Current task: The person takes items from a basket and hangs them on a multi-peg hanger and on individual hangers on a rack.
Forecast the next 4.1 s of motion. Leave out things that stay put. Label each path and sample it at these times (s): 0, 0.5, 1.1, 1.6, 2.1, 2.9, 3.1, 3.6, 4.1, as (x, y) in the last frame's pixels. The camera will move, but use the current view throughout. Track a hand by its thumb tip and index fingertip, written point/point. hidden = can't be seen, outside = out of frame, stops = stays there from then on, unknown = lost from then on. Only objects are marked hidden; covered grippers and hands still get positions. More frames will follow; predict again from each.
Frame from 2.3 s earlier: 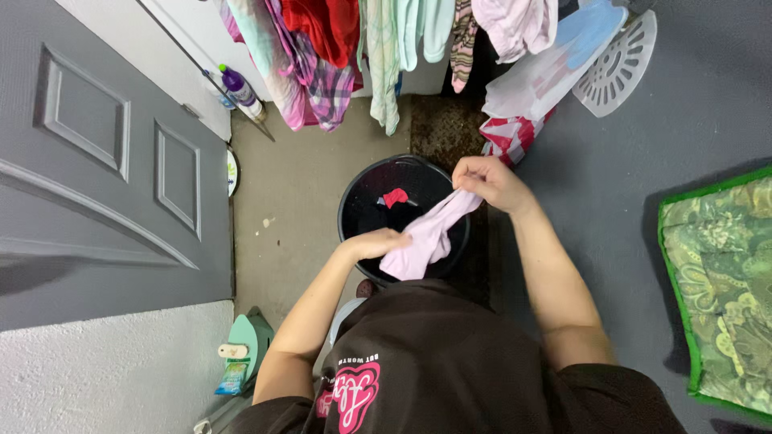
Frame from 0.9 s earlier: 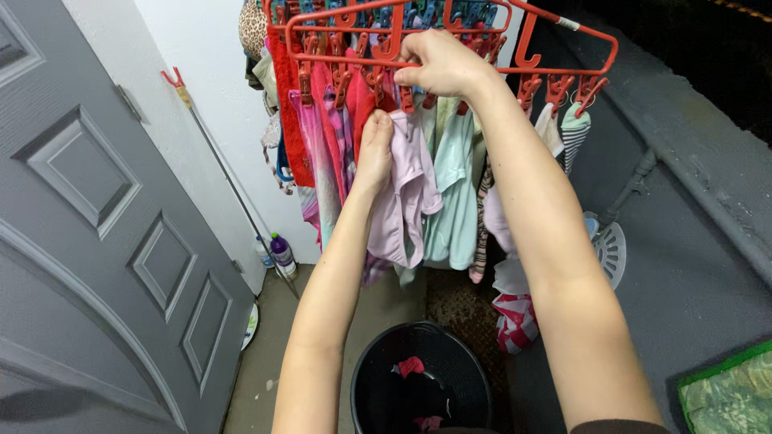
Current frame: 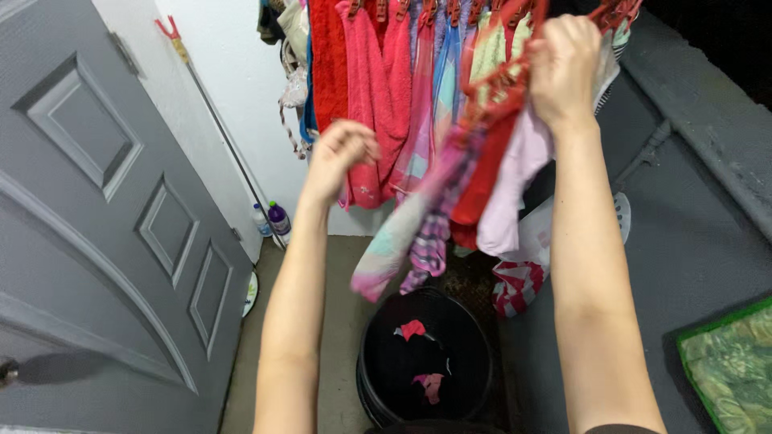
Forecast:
light pink underwear: (513, 181) (453, 150) (308, 74) stops
red peg hanger with mixed laundry: (531, 66) (499, 7) (433, 15) (433, 15) (433, 15) (685, 111) (689, 124) (524, 52) (541, 8)
red peg hanger with socks: (416, 6) outside (436, 22) (449, 12) (449, 12) (654, 93) (645, 109) (513, 39) outside
blue peg hanger: outside outside outside outside outside (639, 77) (626, 78) (546, 35) outside
green peg hanger with bright underwear: hidden hidden outside outside outside outside outside (478, 0) outside
left hand: (363, 139)/(368, 133) outside (442, 20)/(462, 28) outside (491, 21)/(502, 12) outside outside outside outside
right hand: (536, 44)/(546, 49) (439, 104)/(440, 91) (387, 101)/(396, 73) (409, 88)/(418, 74) (398, 93)/(410, 65) (577, 80)/(603, 78) (582, 100)/(617, 102) (443, 102)/(479, 66) (335, 68)/(343, 56)

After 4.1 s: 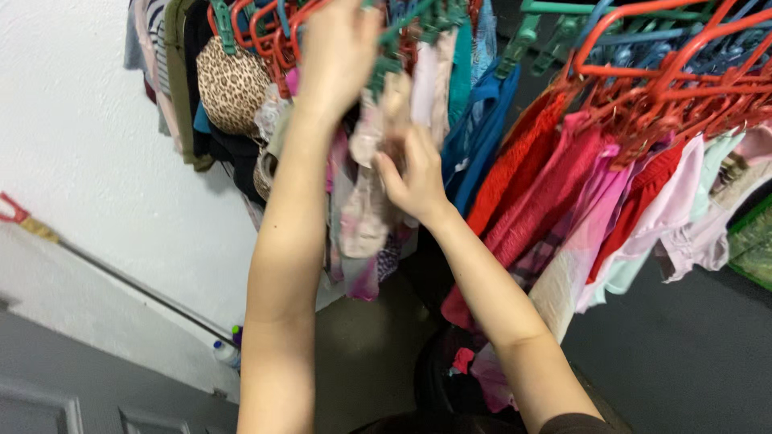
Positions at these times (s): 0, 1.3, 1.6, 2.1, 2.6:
red peg hanger with mixed laundry: (718, 66) outside hidden hidden hidden
red peg hanger with socks: (663, 42) (760, 115) hidden hidden hidden
blue peg hanger: (663, 51) (731, 87) outside outside hidden
green peg hanger with bright underwear: (579, 24) (661, 92) outside outside outside
green peg hanger with pale underwear: (404, 30) (600, 81) (696, 92) (690, 99) (695, 104)
red peg hanger with one green peg: (289, 36) hidden (447, 40) (433, 68) (440, 231)
right hand: (376, 163)/(381, 146) (522, 127)/(540, 106) (575, 135)/(597, 113) (559, 156)/(590, 121) (499, 229)/(516, 189)

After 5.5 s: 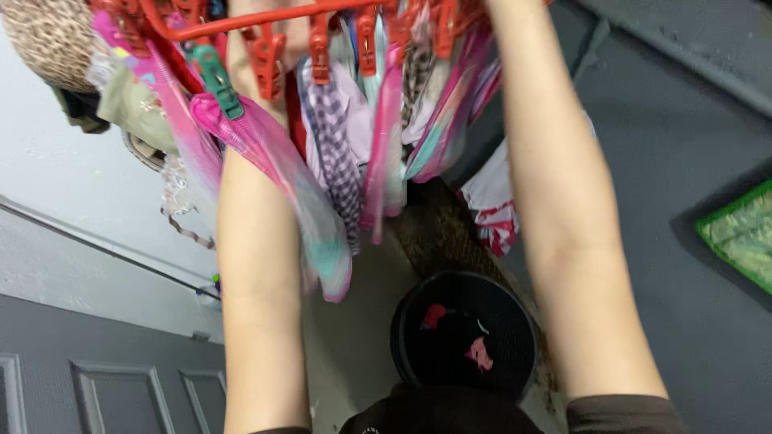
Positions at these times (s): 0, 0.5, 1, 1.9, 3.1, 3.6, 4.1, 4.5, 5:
magenta underwear: hidden hidden hidden (457, 335) (457, 335) (474, 363) (462, 333) (472, 338) (505, 370)
black underwear: hidden hidden hidden hidden hidden (423, 314) (433, 350) (450, 365) (447, 389)
dusty pink underwear: (479, 353) (479, 353) (479, 353) (479, 353) (451, 326) (424, 338) (434, 359) (443, 380) (455, 428)

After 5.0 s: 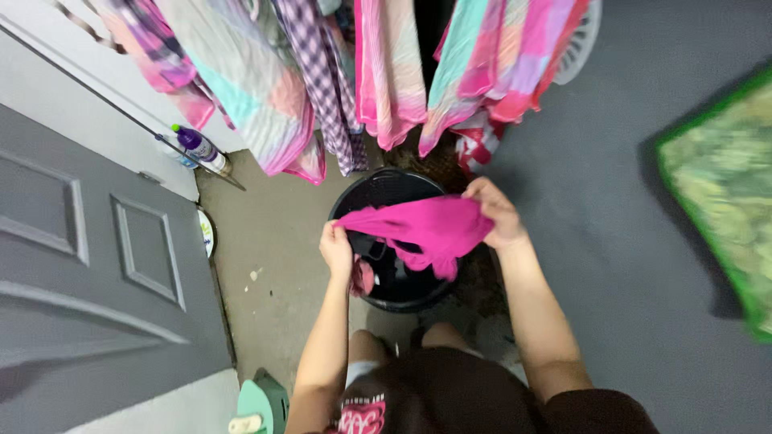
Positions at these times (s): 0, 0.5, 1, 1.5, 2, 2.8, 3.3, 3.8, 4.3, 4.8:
magenta underwear: (425, 229) (597, 180) (689, 144) (708, 95) outside outside outside outside outside outside
black underwear: (368, 247) (500, 269) (582, 211) (653, 141) outside outside outside outside outside outside
dusty pink underwear: (362, 277) (430, 261) (474, 214) (532, 186) (553, 130) outside outside (543, 17) outside outside
left hand: (339, 223)/(341, 219) (496, 193)/(513, 198) (549, 123)/(560, 128) (592, 53)/(598, 75) outside/(680, 4) outside outside outside outside outside
right hand: (486, 206)/(472, 192) (606, 150)/(602, 86) outside outside outside outside outside outside outside outside

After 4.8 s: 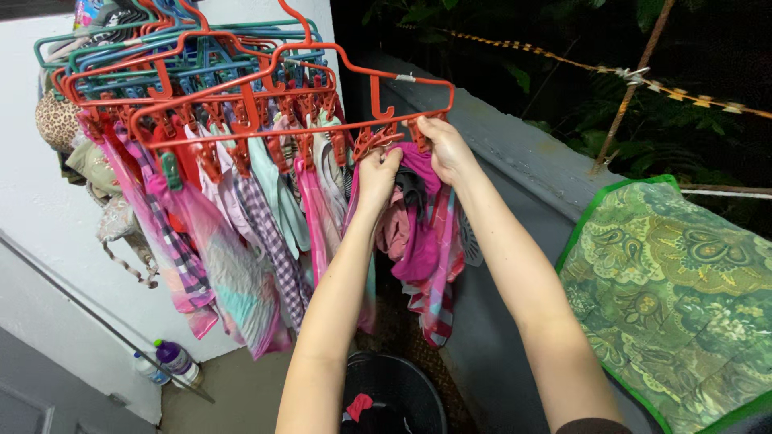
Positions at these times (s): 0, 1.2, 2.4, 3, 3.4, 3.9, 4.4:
magenta underwear: (419, 223) (405, 249) stops
black underwear: (411, 189) (360, 272) (341, 233) (348, 226) stops
dusty pink underwear: (393, 229) (339, 278) (347, 238) (354, 223) (351, 243) (362, 246) (384, 256)
left hand: (399, 150)/(402, 141) (381, 218)/(382, 201) (344, 170)/(351, 160) (337, 163)/(345, 160) (328, 167)/(337, 163) (349, 217)/(354, 198) (353, 202)/(355, 203)
right hand: (423, 118)/(410, 121) (358, 195)/(364, 187) (366, 151)/(358, 145) (367, 153)/(359, 138) (363, 171)/(358, 132) (370, 189)/(366, 179) (383, 173)/(381, 168)

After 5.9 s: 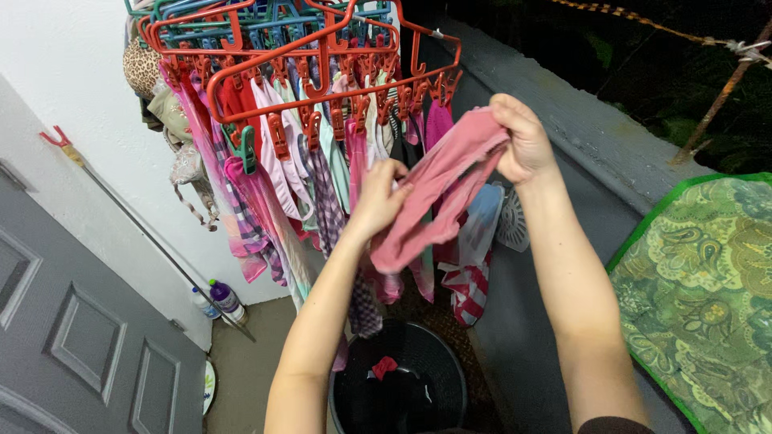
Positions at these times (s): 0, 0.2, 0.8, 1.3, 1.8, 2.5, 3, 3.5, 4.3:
dusty pink underwear: (440, 187) (445, 185) (434, 226) (379, 242) (383, 200) (397, 204) (414, 207) (447, 221) hidden
left hand: (406, 185)/(400, 174) (383, 170)/(380, 168) (382, 255)/(384, 241) (372, 162)/(388, 153) (375, 141)/(383, 138) (384, 249)/(381, 249) (402, 250)/(395, 225) (375, 277)/(394, 283) (351, 404)/(352, 390)
right hand: (496, 106)/(496, 115) (511, 124)/(507, 140) (486, 212)/(500, 213) (398, 109)/(394, 79) (389, 105)/(385, 97) (405, 227)/(416, 216) (413, 248)/(409, 228) (501, 211)/(503, 213) (448, 395)/(446, 386)

